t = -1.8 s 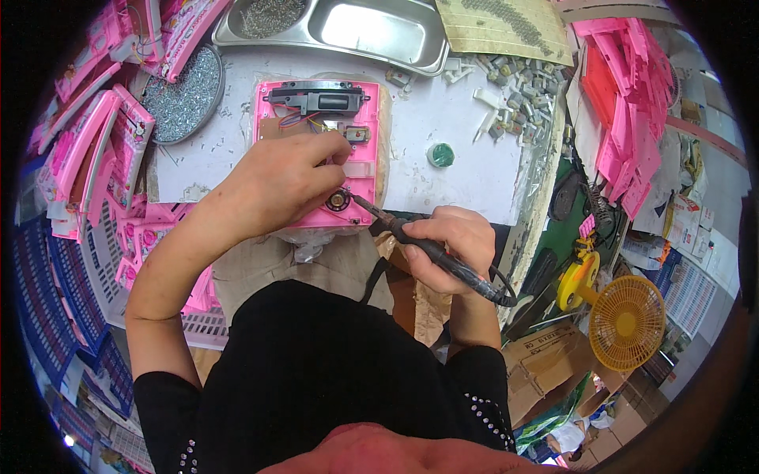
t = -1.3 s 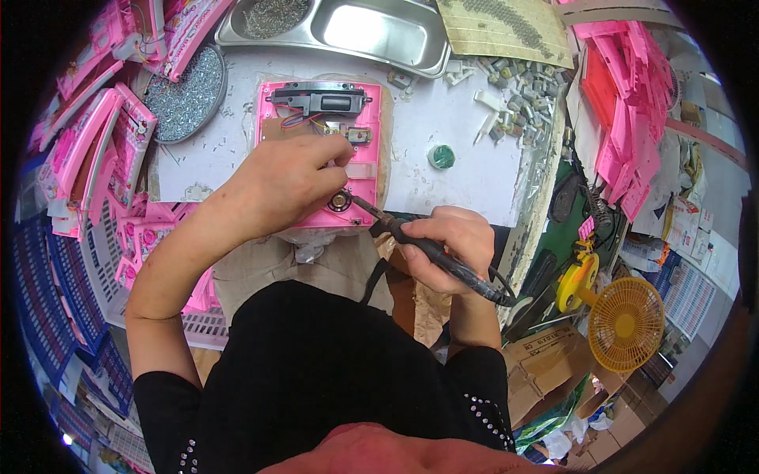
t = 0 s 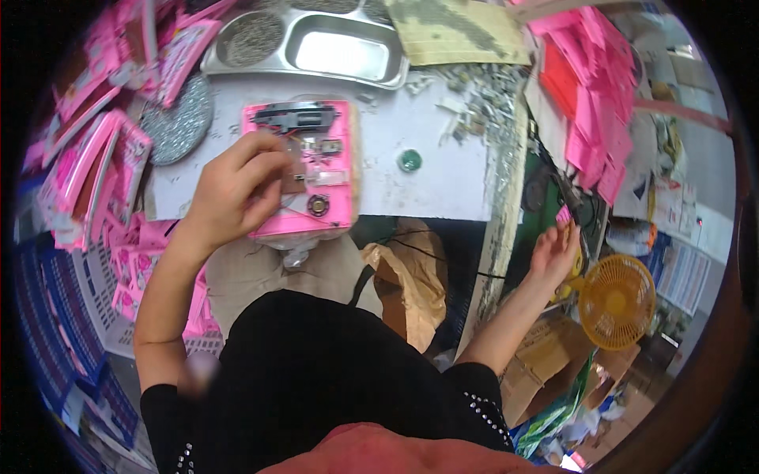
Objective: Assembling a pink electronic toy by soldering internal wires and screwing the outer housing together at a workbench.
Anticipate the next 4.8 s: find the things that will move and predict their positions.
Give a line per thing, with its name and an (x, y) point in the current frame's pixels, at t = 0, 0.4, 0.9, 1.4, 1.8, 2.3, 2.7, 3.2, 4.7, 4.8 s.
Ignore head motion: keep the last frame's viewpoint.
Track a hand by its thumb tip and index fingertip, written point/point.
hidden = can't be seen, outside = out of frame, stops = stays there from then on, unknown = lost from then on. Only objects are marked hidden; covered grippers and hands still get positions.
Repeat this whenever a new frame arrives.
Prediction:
left hand: (276, 184)/(289, 164) (294, 198)/(310, 182) (308, 181)/(320, 152) (320, 181)/(334, 147) (319, 182)/(334, 146) (314, 182)/(316, 148) (302, 183)/(308, 152) (289, 204)/(299, 170) (273, 174)/(254, 113) (271, 171)/(254, 116)
right hand: (574, 227)/(570, 214) (424, 197)/(427, 182) (335, 146)/(356, 148) (351, 146)/(355, 150) (345, 156)/(355, 148) (340, 145)/(353, 147) (461, 78)/(464, 74) (599, 120)/(606, 122) (346, 209)/(376, 156) (342, 207)/(370, 153)

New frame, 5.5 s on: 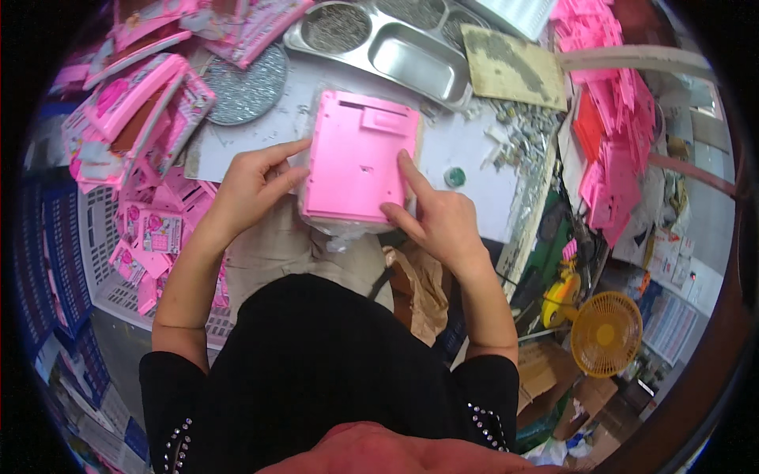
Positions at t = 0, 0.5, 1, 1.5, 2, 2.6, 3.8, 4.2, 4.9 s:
gray electric screwdriver: (552, 1) (552, 1) (552, 1) (552, 1) (552, 1) (552, 1) hidden hidden outside
left hand: (297, 167)/(299, 139) (263, 95)/(256, 92) (244, 99)/(235, 105) (318, 118)/(315, 113) (332, 115)/(315, 114) (259, 97)/(251, 92) (375, 198)/(386, 188) (370, 208)/(386, 192) (265, 75)/(256, 74)
right hand: (387, 208)/(406, 154) (549, 10)/outside (283, 76)/(283, 76) (295, 43)/(299, 36) (430, 155)/(428, 148) (401, 127)/(406, 114) (436, 99)/(439, 97) (409, 112)/(412, 105) outside

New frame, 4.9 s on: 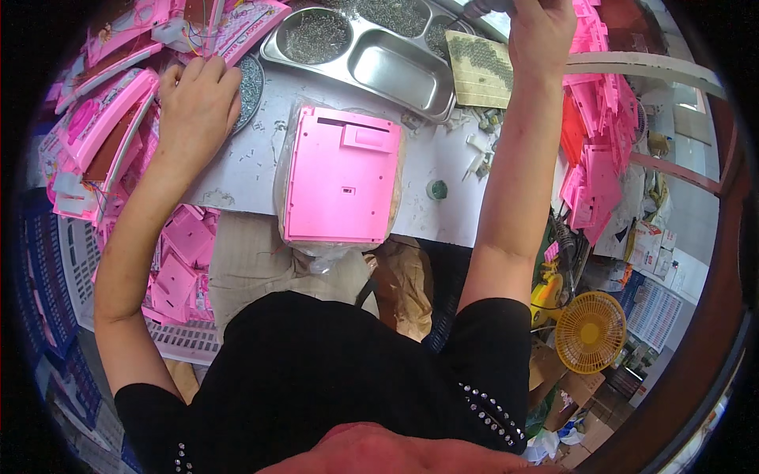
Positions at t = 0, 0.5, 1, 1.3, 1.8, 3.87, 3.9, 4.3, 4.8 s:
gray electric screwdriver: (504, 5) (530, 227) (495, 218) (526, 218) (500, 285) (512, 109) (512, 112) (485, 86) (486, 79)
left hand: (236, 89)/(227, 89) (330, 205)/(334, 200) (309, 188)/(305, 178) (227, 105)/(220, 99) (291, 171)/(286, 163) (335, 222)/(344, 209) (335, 223)/(344, 209) (338, 220)/(333, 217) (337, 222)/(344, 209)
right hand: outside (424, 227)/(447, 160) (391, 217)/(416, 160) (444, 212)/(461, 167) (415, 273)/(438, 250) (429, 105)/(447, 101) (428, 105)/(444, 102) (386, 105)/(407, 95) (401, 100)/(417, 88)

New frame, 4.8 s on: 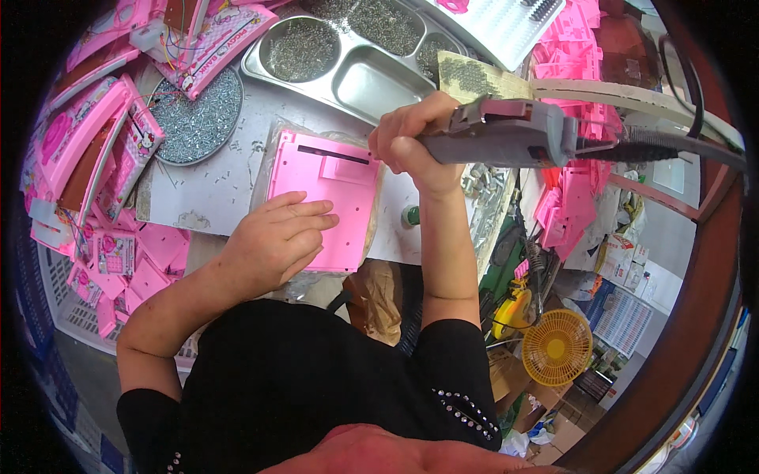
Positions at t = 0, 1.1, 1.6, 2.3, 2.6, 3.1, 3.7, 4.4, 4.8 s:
gray electric screwdriver: (480, 136) (288, 261) (404, 101) (374, 141) (383, 130) (344, 298) (351, 281) (334, 351) (341, 375)
left hand: (313, 247)/(321, 235) (267, 206)/(260, 199) (212, 131)/(206, 124) (225, 157)/(206, 157) (243, 187)/(235, 176) (276, 231)/(271, 200) (206, 126)/(203, 120) (256, 228)/(251, 225) (264, 256)/(264, 246)
right hand: (387, 137)/(404, 123) (283, 280)/(302, 203) (311, 90)/(336, 69) (273, 155)/(302, 132) (297, 161)/(318, 111) (311, 305)/(319, 232) (263, 270)/(279, 235) (283, 319)/(302, 267) (287, 345)/(303, 289)

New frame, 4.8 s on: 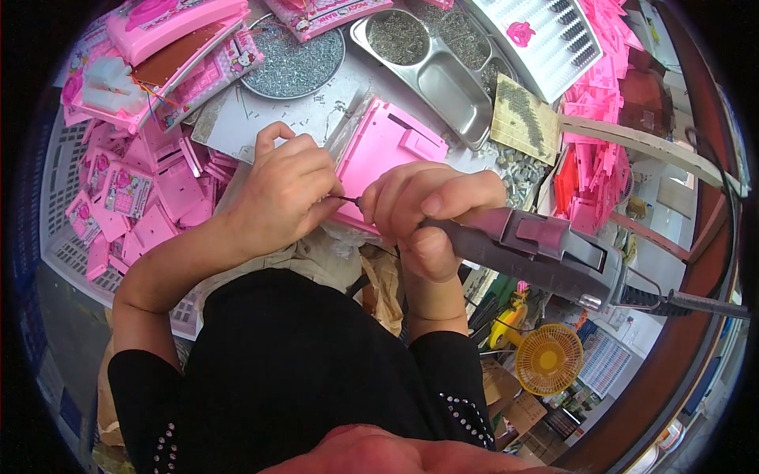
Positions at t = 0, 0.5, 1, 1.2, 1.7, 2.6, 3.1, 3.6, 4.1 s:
pink toy housing with electronics: (382, 166) (382, 166) (382, 166) (382, 166) (382, 166) (353, 173) (316, 188) (379, 165) (383, 171)
pink plastic back cover: (382, 160) (382, 160) (382, 160) (382, 160) (382, 160) (352, 171) (315, 186) (380, 163) (385, 170)
gray electric screwdriver: (508, 246) (416, 282) (587, 244) (563, 221) (552, 211) (563, 111) (579, 138) (597, 175) (616, 225)
left hand: (326, 205)/(333, 193) (320, 202)/(350, 185) (375, 194)/(405, 182) (386, 192)/(409, 178) (385, 194)/(404, 180) (345, 143)/(363, 105) (317, 157)/(324, 120) (402, 140)/(420, 120) (377, 212)/(418, 167)
right hand: (417, 248)/(436, 204) (322, 248)/(347, 232) (549, 212)/(560, 196) (512, 178)/(526, 169) (489, 168)/(505, 161) (420, 221)/(438, 170) (463, 173)/(483, 145) (547, 28)/(581, 20) (522, 165)/(536, 129)

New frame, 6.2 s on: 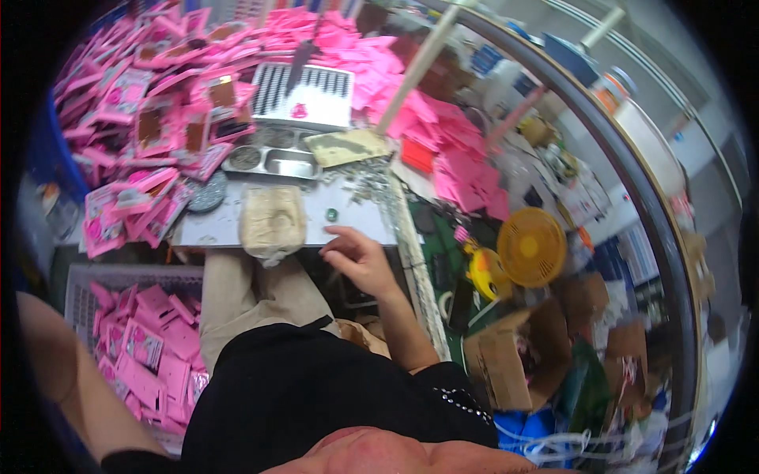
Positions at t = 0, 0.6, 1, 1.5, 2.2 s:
black plastic case: (445, 270) (445, 270) (445, 270) (446, 275) (410, 281)
left hand: (49, 240)/(112, 113) (291, 242)/(322, 220) (193, 297)/(192, 296) (169, 241)/(176, 230) (379, 299)/(392, 263)
right hand: (331, 258)/(328, 231) (329, 323)/(326, 311) (366, 381)/(366, 379) (441, 288)/(457, 275) (394, 300)/(408, 262)

